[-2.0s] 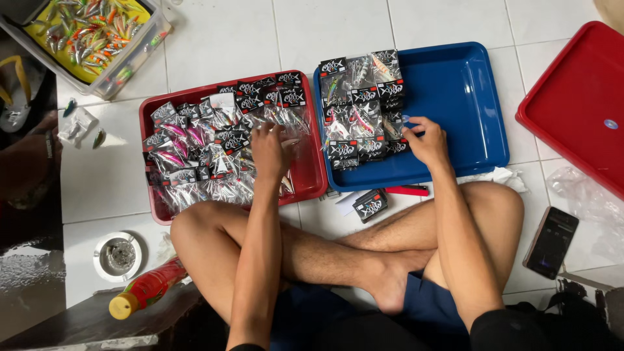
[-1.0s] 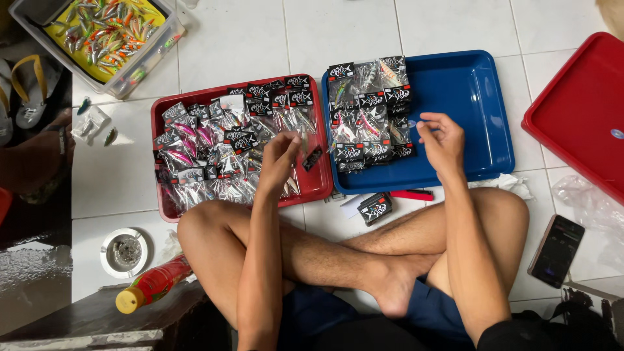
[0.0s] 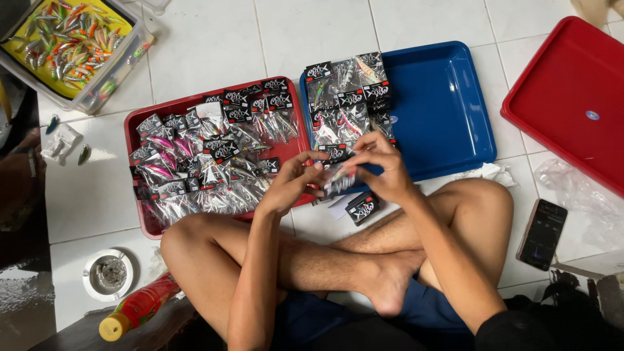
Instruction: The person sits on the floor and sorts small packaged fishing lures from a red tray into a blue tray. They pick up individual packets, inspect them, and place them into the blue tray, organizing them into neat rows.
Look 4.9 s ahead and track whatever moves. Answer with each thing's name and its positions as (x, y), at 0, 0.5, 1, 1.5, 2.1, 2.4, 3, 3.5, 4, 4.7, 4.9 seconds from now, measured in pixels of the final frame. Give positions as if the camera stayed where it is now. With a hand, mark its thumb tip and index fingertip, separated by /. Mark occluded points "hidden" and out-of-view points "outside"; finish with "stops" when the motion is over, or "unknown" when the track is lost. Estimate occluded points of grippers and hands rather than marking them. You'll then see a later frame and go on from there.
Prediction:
cream lure packet with black header: (337, 177) (390, 134) (384, 134) (382, 135) (383, 136) (382, 137) (381, 136) (381, 136) hidden hidden hidden
cream lure packet with black header: (268, 171) (268, 171) (268, 171) (270, 182) (276, 181) (276, 181) (277, 178) (344, 191) (390, 139) (383, 133) (382, 131)
left hand: (322, 165)/(329, 157) (281, 143)/(283, 140) (267, 141)/(268, 138) (276, 183)/(277, 180) (271, 181)/(262, 181) (263, 177)/(263, 179) (279, 176)/(281, 175) (332, 178)/(333, 185) (286, 160)/(278, 149) (298, 163)/(291, 151) (298, 164)/(292, 151)
right hand: (349, 168)/(344, 163) (394, 134)/(397, 132) (389, 134)/(394, 129) (390, 134)/(393, 129) (392, 134)/(395, 126) (390, 138)/(393, 128) (395, 122)/(398, 114) (350, 166)/(334, 157) (392, 136)/(400, 124) (387, 133)/(398, 122) (386, 131)/(394, 122)

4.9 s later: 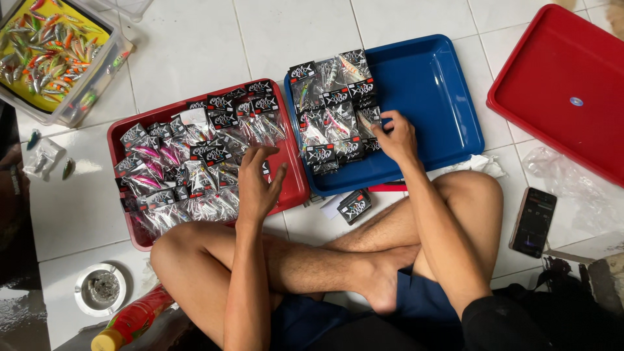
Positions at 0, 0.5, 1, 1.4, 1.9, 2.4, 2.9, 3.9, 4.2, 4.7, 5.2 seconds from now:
cream lure packet with black header: (265, 178) (265, 178) (265, 178) (261, 184) (261, 181) (264, 168) (326, 179) (324, 147) (393, 104) (371, 125) (371, 125)
left hand: (285, 164)/(279, 151) (276, 164)/(268, 151) (262, 168)/(253, 156) (272, 191)/(259, 168) (262, 186)/(260, 183) (267, 161)/(272, 152) (324, 178)/(329, 185) (331, 178)/(329, 162) (306, 163)/(306, 157) (268, 154)/(268, 151) (254, 152)/(254, 152)
right hand: (374, 126)/(382, 116) (372, 127)/(379, 116) (371, 125)/(380, 114) (377, 117)/(383, 114) (386, 111)/(388, 109) (393, 111)/(389, 105) (335, 168)/(326, 151) (328, 171)/(329, 149) (392, 117)/(392, 111) (378, 133)/(383, 120) (376, 129)/(383, 120)

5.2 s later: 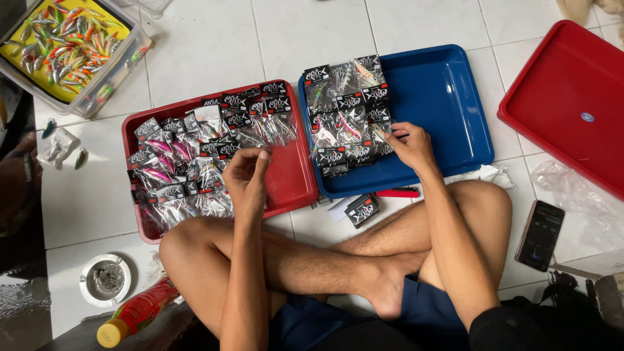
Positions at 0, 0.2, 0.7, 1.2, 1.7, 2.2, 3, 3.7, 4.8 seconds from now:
dark silver lure packet with black header: hidden hidden hidden hidden hidden hidden hidden (235, 159) (310, 172)
yellow-headed silver lure packet with black header: hidden hidden hidden hidden hidden hidden hidden (242, 156) (329, 160)
left hand: (266, 152)/(266, 152) (253, 150)/(254, 152) (176, 153)/(199, 158) (256, 170)/(238, 163) (248, 179)/(236, 145) (266, 178)/(257, 151) (284, 176)/(251, 146) (251, 178)/(225, 157) (323, 169)/(312, 156)
right hand: (386, 135)/(393, 127) (386, 131)/(395, 125) (457, 105)/(439, 102) (438, 112)/(437, 114) (437, 112)/(431, 115) (418, 113)/(411, 116) (414, 114)/(407, 116) (413, 116)/(406, 118) (349, 170)/(347, 152)

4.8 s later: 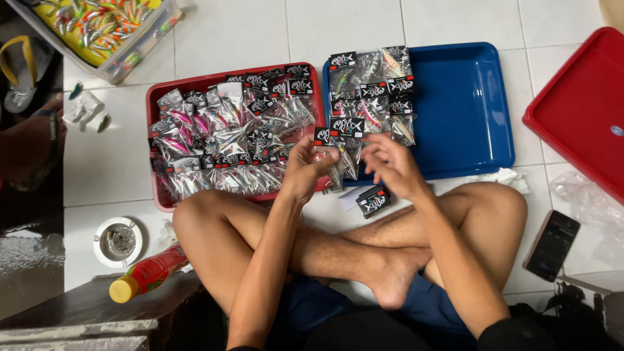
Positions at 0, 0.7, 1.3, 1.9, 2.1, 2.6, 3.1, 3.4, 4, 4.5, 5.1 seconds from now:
dark silver lure packet with black header: (328, 156) (446, 111) (375, 149) (362, 170) (364, 166) (363, 166) (363, 168) (364, 168) (348, 185) (375, 152) (371, 165)
yellow-headed silver lure packet with black header: (347, 146) (311, 143) (305, 139) (306, 139) (307, 139) (310, 141) stops
left hand: (341, 155)/(331, 141) (314, 148)/(309, 132) (308, 142)/(303, 132) (308, 143)/(303, 133) (309, 144)/(304, 134) (312, 145)/(307, 134) (316, 147)/(310, 136) (314, 147)/(307, 137) (317, 141)/(314, 134) (312, 141)/(310, 136) (309, 139)/(308, 133)
right hand: (366, 158)/(366, 140) (442, 120)/(443, 117) (384, 162)/(377, 149) (370, 171)/(371, 158) (369, 168)/(370, 155) (373, 167)/(381, 153) (384, 164)/(401, 150) (385, 166)/(402, 150) (382, 200)/(361, 178) (397, 170)/(383, 150) (392, 169)/(388, 155)

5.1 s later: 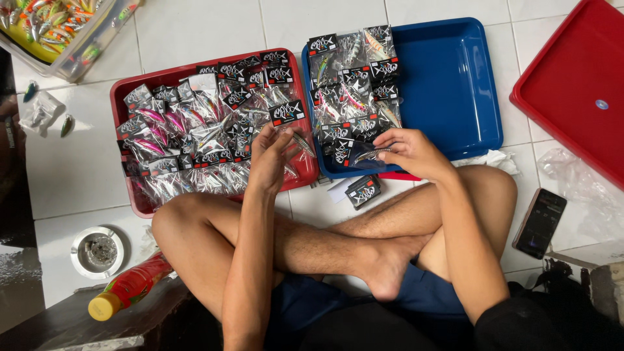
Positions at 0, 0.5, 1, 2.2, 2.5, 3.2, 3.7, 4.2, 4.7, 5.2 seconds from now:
dark silver lure packet with black header: (358, 154) (351, 155) (349, 154) hidden hidden hidden (344, 157) (344, 157) (344, 157) hidden
yellow-headed silver lure packet with black header: (294, 133) (292, 133) (303, 136) (346, 157) (366, 153) (360, 157) (356, 156) (356, 157) (357, 157) hidden
silver lure packet with black header: hidden hidden hidden hidden hidden hidden hidden (237, 139) (299, 153) (352, 156)
left hand: (291, 131)/(290, 124) (291, 131)/(289, 124) (303, 134)/(301, 127) (349, 160)/(345, 146) (347, 160)/(341, 149) (335, 170)/(331, 163) (290, 148)/(283, 143) (262, 150)/(233, 133) (296, 158)/(286, 154) (332, 162)/(329, 151)
right hand: (379, 158)/(375, 143) (366, 158)/(376, 146) (371, 156)/(391, 135) (375, 143)/(375, 129) (379, 158)/(380, 146) (378, 161)/(381, 146) (374, 159)/(375, 145) (375, 161)/(377, 146) (382, 157)/(388, 151) (375, 157)/(372, 149)

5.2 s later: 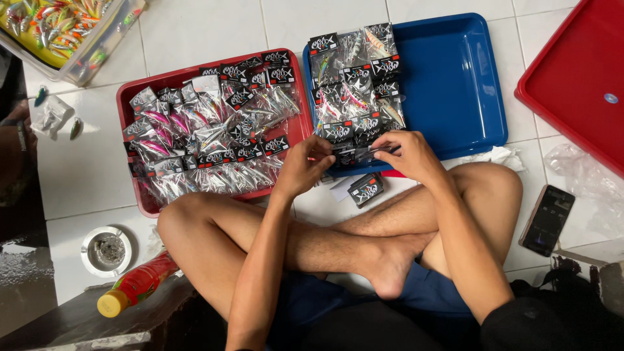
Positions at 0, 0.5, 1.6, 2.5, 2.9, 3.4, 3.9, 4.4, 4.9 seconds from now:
silver lure packet with black header: hidden hidden (253, 104) (328, 140) (361, 150) (368, 146) (363, 155) stops
left hand: (333, 160)/(330, 149) (325, 154)/(321, 144) (276, 130)/(263, 105) (309, 127)/(322, 132) (337, 142)/(344, 140) (344, 147)/(347, 144) (344, 163)/(342, 149) (340, 165)/(344, 162) (344, 169)/(345, 164)
right hand: (377, 155)/(373, 147) (379, 157)/(373, 151) (381, 162)/(384, 143) (374, 150)/(372, 145) (360, 158)/(361, 150) (370, 149)/(369, 143) (373, 166)/(368, 154) (377, 157)/(373, 153) (376, 164)/(373, 156)

